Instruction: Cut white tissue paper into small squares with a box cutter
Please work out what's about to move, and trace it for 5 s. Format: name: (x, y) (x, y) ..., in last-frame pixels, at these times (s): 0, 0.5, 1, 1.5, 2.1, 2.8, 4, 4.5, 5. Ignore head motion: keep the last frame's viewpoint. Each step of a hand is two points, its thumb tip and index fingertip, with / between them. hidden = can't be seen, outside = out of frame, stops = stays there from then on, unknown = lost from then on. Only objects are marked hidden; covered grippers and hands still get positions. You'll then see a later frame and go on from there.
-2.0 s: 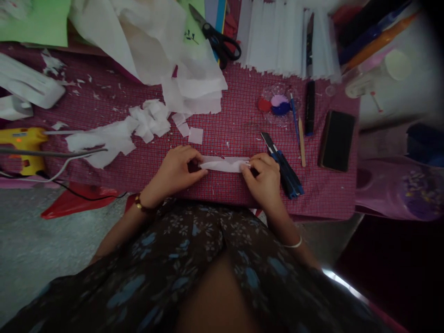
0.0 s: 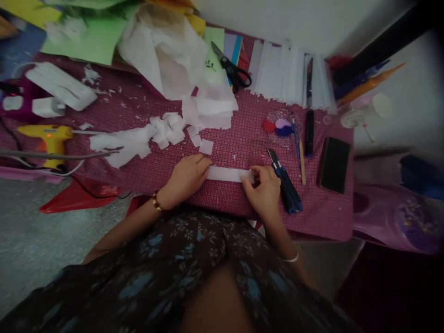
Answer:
folded white tissue strip: (228, 174) (233, 174) (244, 175) (243, 176) (242, 176) (244, 178) (240, 180) stops
blue and black box cutter: (285, 183) (285, 183) (282, 175) (281, 180) (277, 184) (275, 187) (277, 192) (280, 202) (290, 206)
left hand: (206, 168)/(209, 165) (210, 176)/(223, 177) (244, 172)/(246, 170) (246, 173)/(242, 176) (247, 169)/(246, 172) (251, 171)/(249, 175) (251, 179)/(264, 172) (251, 179)/(265, 172) (255, 177)/(263, 169)
right hand: (244, 175)/(249, 170) (257, 178)/(254, 172) (278, 189)/(284, 175) (281, 193)/(284, 176) (282, 196)/(281, 180) (283, 198)/(278, 181) (284, 203)/(277, 187) (287, 215)/(283, 197) (276, 217)/(279, 205)

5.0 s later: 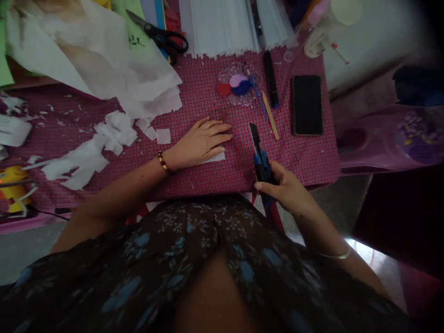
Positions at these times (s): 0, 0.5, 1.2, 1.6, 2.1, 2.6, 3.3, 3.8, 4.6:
folded white tissue strip: (212, 159) (213, 159) (200, 159) (200, 162) (199, 159) (197, 159) (197, 162) (197, 160) (207, 161)
blue and black box cutter: (262, 168) (251, 171) (256, 166) (260, 160) (250, 162) (246, 161) (242, 158) (241, 159) (240, 169)
left hand: (225, 151)/(234, 140) (226, 150)/(233, 140) (222, 142)/(227, 143) (220, 155)/(223, 153) (220, 148)/(217, 149) (222, 152)/(219, 152) (222, 152)/(220, 153) (219, 140)/(227, 136) (221, 152)/(229, 132)
right hand: (251, 184)/(255, 171) (251, 177)/(250, 178) (259, 174)/(258, 168) (262, 172)/(263, 159) (256, 173)/(251, 159) (250, 168)/(243, 157) (247, 163)/(241, 154) (246, 164)/(238, 156) (247, 175)/(242, 165)

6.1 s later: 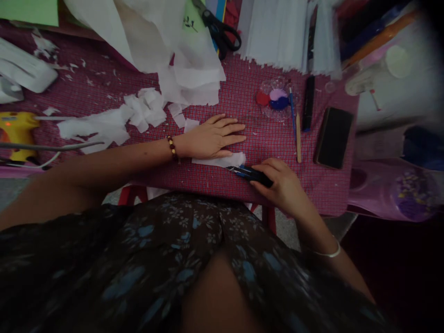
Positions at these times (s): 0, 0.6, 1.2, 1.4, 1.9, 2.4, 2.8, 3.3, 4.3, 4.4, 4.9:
folded white tissue strip: (220, 161) (220, 161) (221, 161) (221, 161) (221, 161) (220, 161) (218, 160) (218, 161) (217, 162) (217, 162) (228, 164)
blue and black box cutter: (250, 174) (249, 177) (244, 170) (242, 169) (241, 176) (242, 171) (237, 168) (231, 173) (254, 170) (267, 162) (263, 161)
left hand: (231, 156)/(245, 140) (222, 154)/(235, 138) (222, 156)/(234, 142) (222, 157)/(235, 142) (222, 157)/(236, 144) (224, 156)/(235, 143) (223, 153)/(235, 141) (224, 153)/(235, 141) (222, 141)/(231, 132) (212, 125)/(220, 124) (223, 161)/(221, 161)
right hand: (253, 180)/(248, 170) (254, 183)/(250, 172) (248, 176)/(244, 167) (243, 175)/(238, 165) (246, 183)/(242, 172) (244, 176)/(239, 167) (238, 173)/(233, 164) (232, 177)/(232, 169) (255, 182)/(262, 174) (267, 174)/(275, 169) (264, 173)/(271, 167)

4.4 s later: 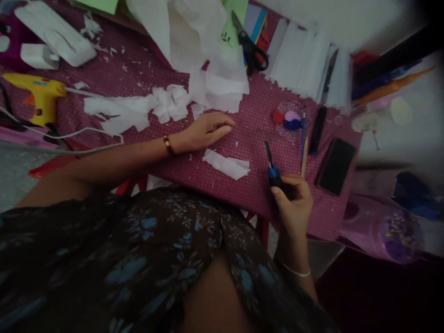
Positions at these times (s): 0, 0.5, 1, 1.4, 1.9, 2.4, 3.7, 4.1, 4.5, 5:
folded white tissue strip: (226, 165) (236, 169) (132, 104) (119, 102) hidden hidden hidden hidden hidden hidden
blue and black box cutter: (274, 175) (270, 172) (267, 174) (263, 172) (262, 134) (267, 135) (268, 134) (268, 135) (269, 135) (271, 138)
rounded white tissue scrap: (227, 70) (227, 70) (227, 70) (227, 70) (227, 70) (234, 58) (255, 49) (250, 57) stops
rectangular white tissue sheet: (216, 95) (216, 95) (216, 95) (216, 95) (216, 95) (216, 95) (216, 95) (217, 85) (221, 89) (238, 119)
left hand: (230, 130)/(236, 130) (231, 165)/(230, 165) (146, 94)/(137, 91) (122, 80)/(121, 77) (173, 101)/(178, 102) (227, 31)/(228, 42) (231, 61)/(233, 71) (228, 106)/(224, 111) (230, 79)/(230, 86) (244, 81)/(246, 90)
right hand: (272, 186)/(280, 182) (269, 184)/(276, 180) (267, 186)/(273, 180) (262, 182)/(270, 179) (263, 143)/(267, 138) (268, 145)/(273, 140) (269, 146)/(272, 140) (269, 145)/(270, 139) (271, 144)/(274, 135) (273, 132)/(273, 129)

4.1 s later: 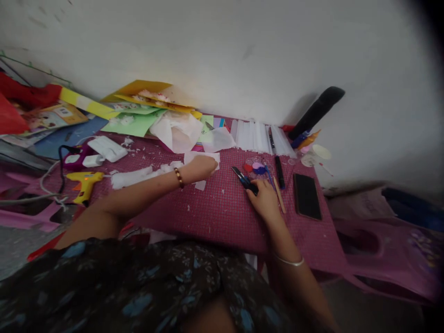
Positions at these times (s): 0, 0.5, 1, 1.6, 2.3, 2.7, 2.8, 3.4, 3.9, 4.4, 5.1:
rectangular white tissue sheet: (203, 157) (206, 159) (218, 176) (228, 181) (233, 207) (230, 211) (230, 211) (229, 210) (230, 209) stops
left hand: (212, 168)/(211, 171) (210, 154)/(211, 157) (214, 158)/(217, 161) (221, 174)/(224, 169) (220, 220)/(220, 222) (216, 222)/(216, 225) (215, 223)/(217, 223) (211, 222)/(208, 225) (212, 215)/(201, 220) stops
right hand: (249, 189)/(249, 184) (249, 187)/(250, 181) (238, 181)/(240, 178) (244, 179)/(248, 182) (245, 229)/(245, 226) (238, 244)/(236, 223) (239, 240)/(235, 228) (246, 231)/(244, 234) (245, 220)/(250, 230) (243, 215)/(251, 227) (232, 242)/(225, 218)

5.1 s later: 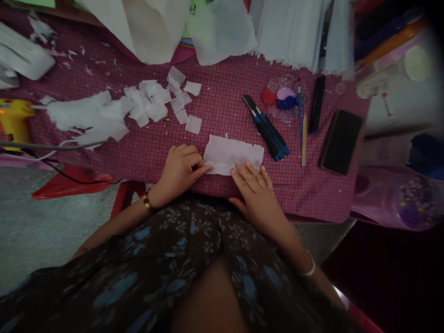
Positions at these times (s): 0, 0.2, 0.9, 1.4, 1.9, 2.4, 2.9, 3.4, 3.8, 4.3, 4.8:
blue and black box cutter: (266, 129) (266, 129) (266, 129) (266, 129) (262, 121) (288, 173) (281, 186) (279, 186) (282, 197) (282, 198) (276, 188)
rectangular white tissue sheet: (233, 155) (233, 155) (233, 154) (233, 157) (234, 151) (240, 153) (237, 153) (236, 151) (233, 153) (230, 163) (229, 164)
left hand: (213, 164)/(198, 171) (214, 161)/(199, 169) (224, 211)/(243, 182) (216, 193)/(222, 170) (243, 171)/(241, 165) (245, 175)/(236, 177) (240, 170)/(234, 172) (238, 194)/(263, 175) (234, 193)/(257, 170) (252, 168)/(265, 152) (252, 169)/(268, 157)
right hand: (233, 195)/(227, 171) (234, 196)/(230, 172) (236, 198)/(231, 177) (261, 200)/(255, 184) (265, 139)/(268, 121) (296, 187)/(291, 167) (290, 195)/(281, 178) (288, 195)/(278, 178) (287, 206)/(280, 189) (287, 209)/(282, 189) (285, 198)/(276, 180)

